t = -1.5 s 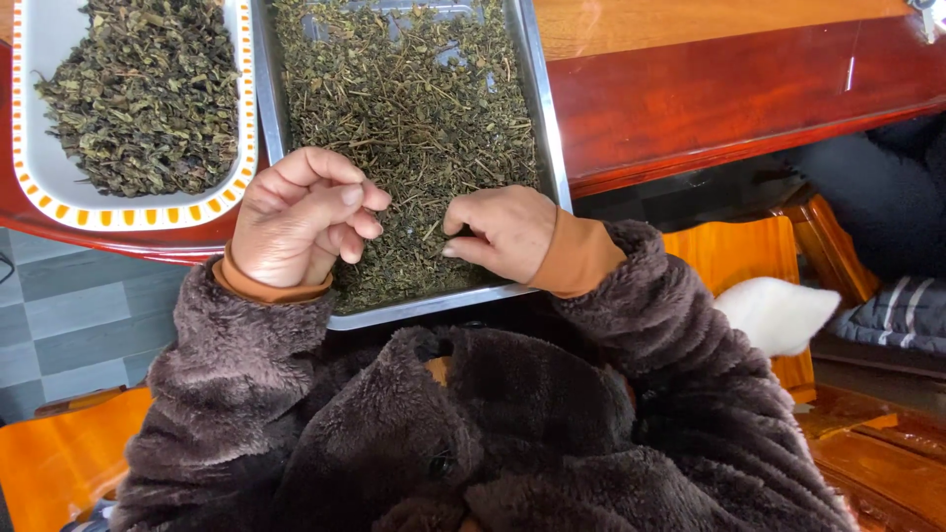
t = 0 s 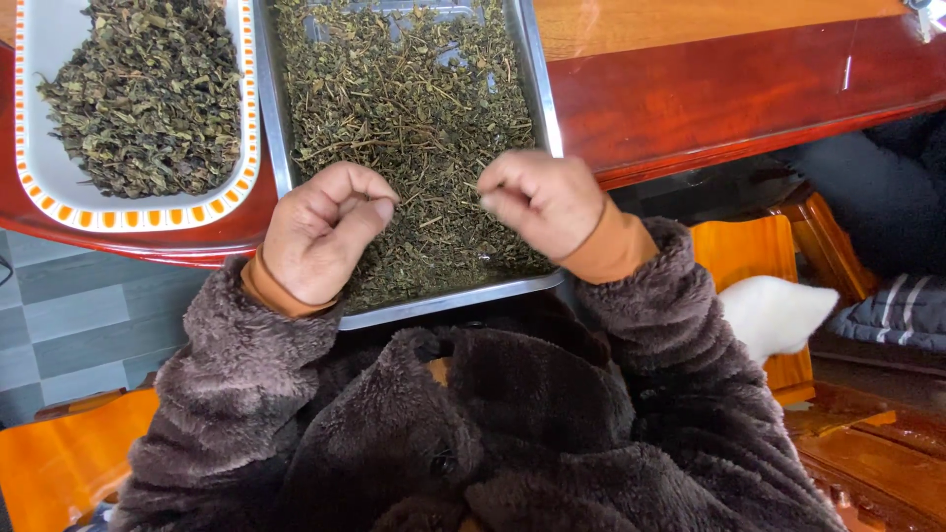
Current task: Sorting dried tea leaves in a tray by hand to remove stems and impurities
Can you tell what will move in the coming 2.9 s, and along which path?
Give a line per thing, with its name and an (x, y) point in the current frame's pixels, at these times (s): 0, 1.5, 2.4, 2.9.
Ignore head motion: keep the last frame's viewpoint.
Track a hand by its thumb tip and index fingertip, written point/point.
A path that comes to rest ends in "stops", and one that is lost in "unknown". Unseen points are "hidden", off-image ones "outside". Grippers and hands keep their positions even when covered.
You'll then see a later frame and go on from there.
small dried tea piece: hidden hidden (499, 178) (482, 164)
left hand: (387, 202)/(397, 199) (348, 189)/(366, 188) (353, 189)/(374, 185) (365, 191)/(383, 186)
right hand: (483, 192)/(475, 192) (454, 187)/(455, 183) (511, 181)/(505, 186) (479, 173)/(496, 177)

